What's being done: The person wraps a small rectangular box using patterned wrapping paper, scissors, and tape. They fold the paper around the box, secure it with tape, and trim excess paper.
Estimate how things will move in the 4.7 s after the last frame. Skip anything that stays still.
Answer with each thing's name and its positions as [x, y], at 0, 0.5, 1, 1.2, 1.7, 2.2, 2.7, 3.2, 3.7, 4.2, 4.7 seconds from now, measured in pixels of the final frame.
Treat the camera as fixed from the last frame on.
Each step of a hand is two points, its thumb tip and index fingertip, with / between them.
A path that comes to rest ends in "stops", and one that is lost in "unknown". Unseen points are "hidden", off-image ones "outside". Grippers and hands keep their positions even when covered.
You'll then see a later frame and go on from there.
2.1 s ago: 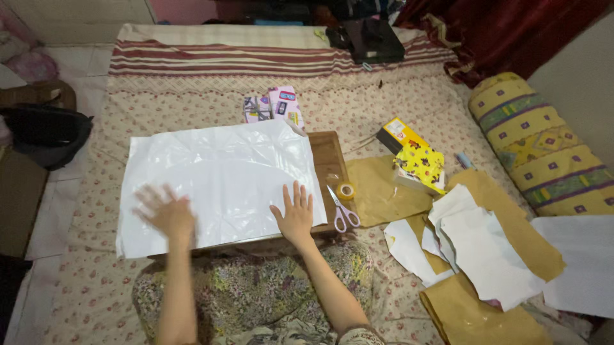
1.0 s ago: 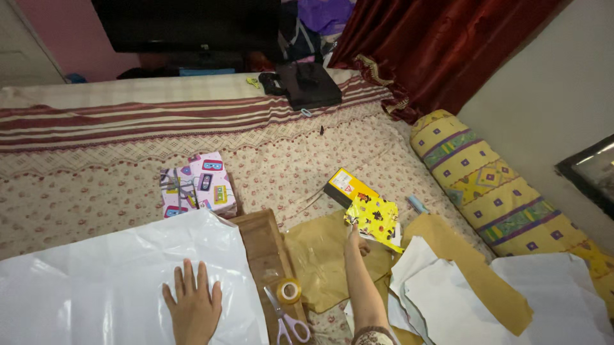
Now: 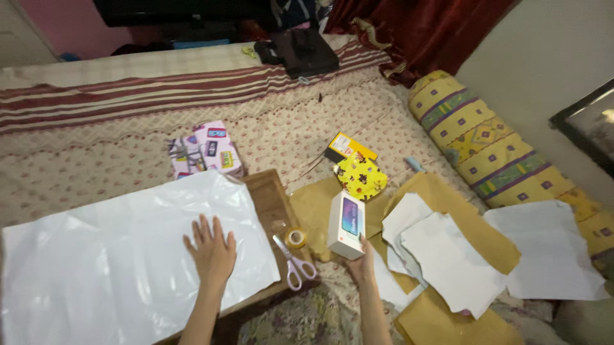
wrapping paper sheet with white back: [134, 264] [133, 280] [176, 274] [178, 271] [180, 267] [188, 267] [192, 265] [182, 283] [180, 285] [178, 277] [169, 283]
white Redmi phone box: [347, 224] [295, 264] [214, 288] [199, 285] [157, 290] [165, 294] [165, 294] [165, 294] [171, 296] [173, 271] [217, 243]
left hand: [230, 235]/[214, 218] [178, 277]/[172, 261] [189, 325]/[169, 308] [175, 325]/[165, 309] [153, 339]/[141, 312] outside/[37, 334] outside/[41, 342] outside outside outside [207, 339]/[196, 293]
right hand: [364, 236]/[354, 232] [318, 282]/[312, 263] [240, 295]/[243, 274] [225, 288]/[231, 272] [189, 284]/[201, 266] outside/[233, 324] [253, 310]/[271, 294] [259, 262]/[270, 244] [189, 342]/[206, 279] [192, 303]/[200, 256] [234, 278]/[263, 226]

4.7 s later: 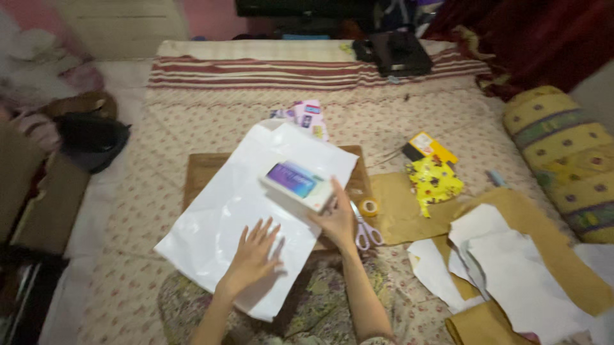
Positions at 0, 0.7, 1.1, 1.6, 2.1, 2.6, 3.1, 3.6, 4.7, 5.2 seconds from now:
wrapping paper sheet with white back: [254, 216] [155, 261] [124, 298] [103, 321] [206, 264] [264, 239] [265, 220] [253, 216] [246, 198] [249, 193]
white Redmi phone box: [297, 187] [350, 230] [312, 341] stops
dark grey and yellow phone box: [429, 149] [429, 149] [337, 201] [348, 200] [268, 219] [264, 231] [246, 232] [243, 212] [231, 225] [231, 225]
left hand: [280, 264]/[276, 225] [222, 279]/[209, 251] [189, 339]/[175, 307] [183, 330]/[173, 296] [228, 240]/[222, 221] [189, 301]/[173, 281] [210, 291]/[213, 277] [207, 288]/[216, 277] [190, 250]/[192, 245] [188, 221]/[183, 222]
right hand: [309, 216]/[337, 179] [335, 237]/[348, 221] [332, 210]/[347, 190] [342, 211]/[356, 195] [292, 211]/[283, 211] [282, 214]/[276, 223] [266, 225]/[272, 198] [270, 207]/[266, 194] [287, 240]/[289, 236] [298, 219]/[300, 215]

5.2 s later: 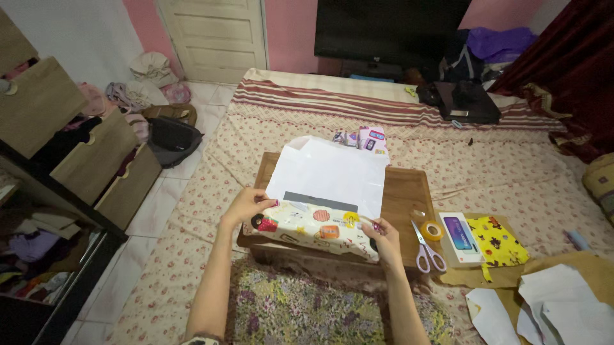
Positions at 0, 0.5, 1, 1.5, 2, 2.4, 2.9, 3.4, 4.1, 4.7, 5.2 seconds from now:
wrapping paper sheet with white back: [324, 195] [321, 192] [323, 195] [330, 214] [322, 214] [309, 244] [307, 243] [315, 243] [311, 244] stops
dark grey and yellow phone box: [320, 202] [317, 200] [319, 208] [293, 213] [287, 205] [307, 205] [311, 203] [310, 204] [308, 206] [311, 207] [322, 205]
left hand: [273, 203]/[268, 204] [317, 228]/[317, 209] [316, 225]/[321, 209] [278, 209]/[268, 190] [289, 224]/[269, 192] [287, 214]/[302, 186] [307, 212]/[319, 181] [314, 217]/[318, 190] [259, 189]/[238, 176] [300, 225]/[286, 195] [311, 215]/[312, 189]
right hand: [365, 227]/[367, 224] [364, 206]/[366, 194] [347, 216]/[337, 212] [310, 246]/[310, 236] [368, 215]/[388, 199] [338, 302]/[351, 294] [349, 227]/[347, 220] [325, 218]/[327, 188] [328, 214]/[330, 191] [327, 215]/[329, 194] [362, 205]/[358, 197]

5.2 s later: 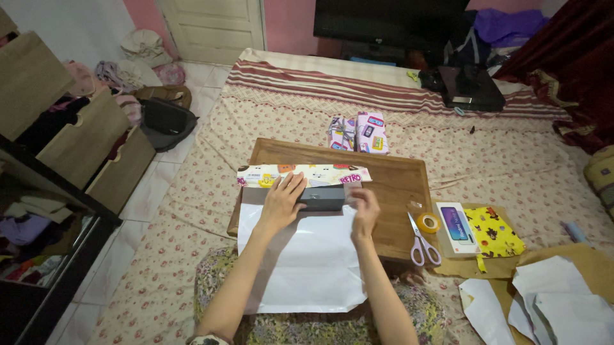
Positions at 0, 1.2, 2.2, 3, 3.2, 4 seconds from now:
dark grey and yellow phone box: [315, 197] [311, 196] [293, 198] [294, 197] [307, 196] [313, 199]
left hand: [304, 207]/[305, 180] [304, 202]/[305, 180] [248, 176]/[244, 159] [282, 209]/[266, 181] [297, 210]/[300, 178] [298, 208]/[303, 182]
right hand: [357, 197]/[353, 188] [319, 204]/[327, 181] [310, 208]/[308, 178] [309, 208]/[308, 178] [309, 208]/[307, 177] [352, 162]/[360, 156]

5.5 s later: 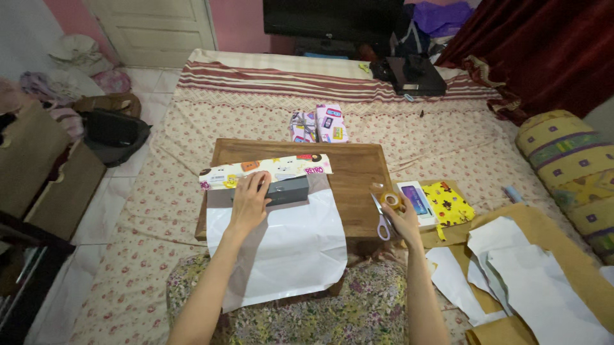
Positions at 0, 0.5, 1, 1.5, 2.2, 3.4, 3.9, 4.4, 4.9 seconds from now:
dark grey and yellow phone box: [282, 191] [284, 189] [263, 192] stops
yellowish tape roll: [391, 200] [375, 186] [292, 173] [284, 176] [280, 179] stops
left hand: [268, 202]/[269, 175] [277, 198]/[270, 179] [271, 177]/[268, 171] [274, 173]/[276, 163] [274, 177]/[276, 164] [277, 178]/[274, 174] [277, 177]/[273, 172] stops
right hand: [384, 207]/[399, 193] [374, 194]/[385, 179] [289, 187]/[300, 160] [281, 192]/[288, 166] [287, 185]/[289, 170] [275, 194]/[283, 170] [283, 187]/[288, 172] [276, 191]/[283, 172] [284, 185]/[287, 173]

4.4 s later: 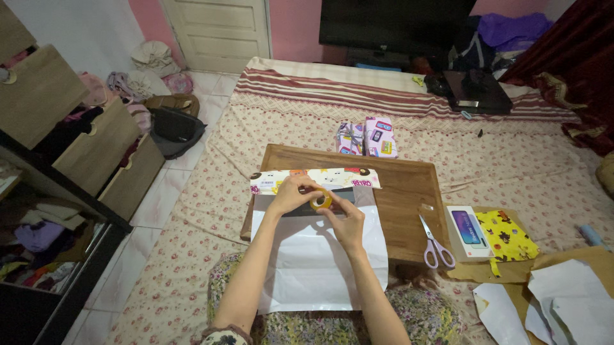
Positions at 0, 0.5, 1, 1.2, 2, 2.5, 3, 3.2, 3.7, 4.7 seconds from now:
left hand: [320, 195]/[320, 188] [321, 196]/[321, 185] [321, 196]/[322, 189] [321, 195]/[321, 189] [321, 196]/[320, 189] [320, 199]/[321, 189] [317, 201]/[316, 194] [316, 202]/[310, 196] [315, 201]/[312, 194] [316, 201]/[320, 190]
right hand: [320, 210]/[329, 191] [328, 204]/[333, 192] [319, 211]/[330, 200] [320, 210]/[330, 205] [325, 208]/[332, 200] [329, 204]/[331, 198] [323, 201]/[330, 189] [321, 201]/[327, 190] [323, 199]/[328, 190] [329, 197]/[332, 189]

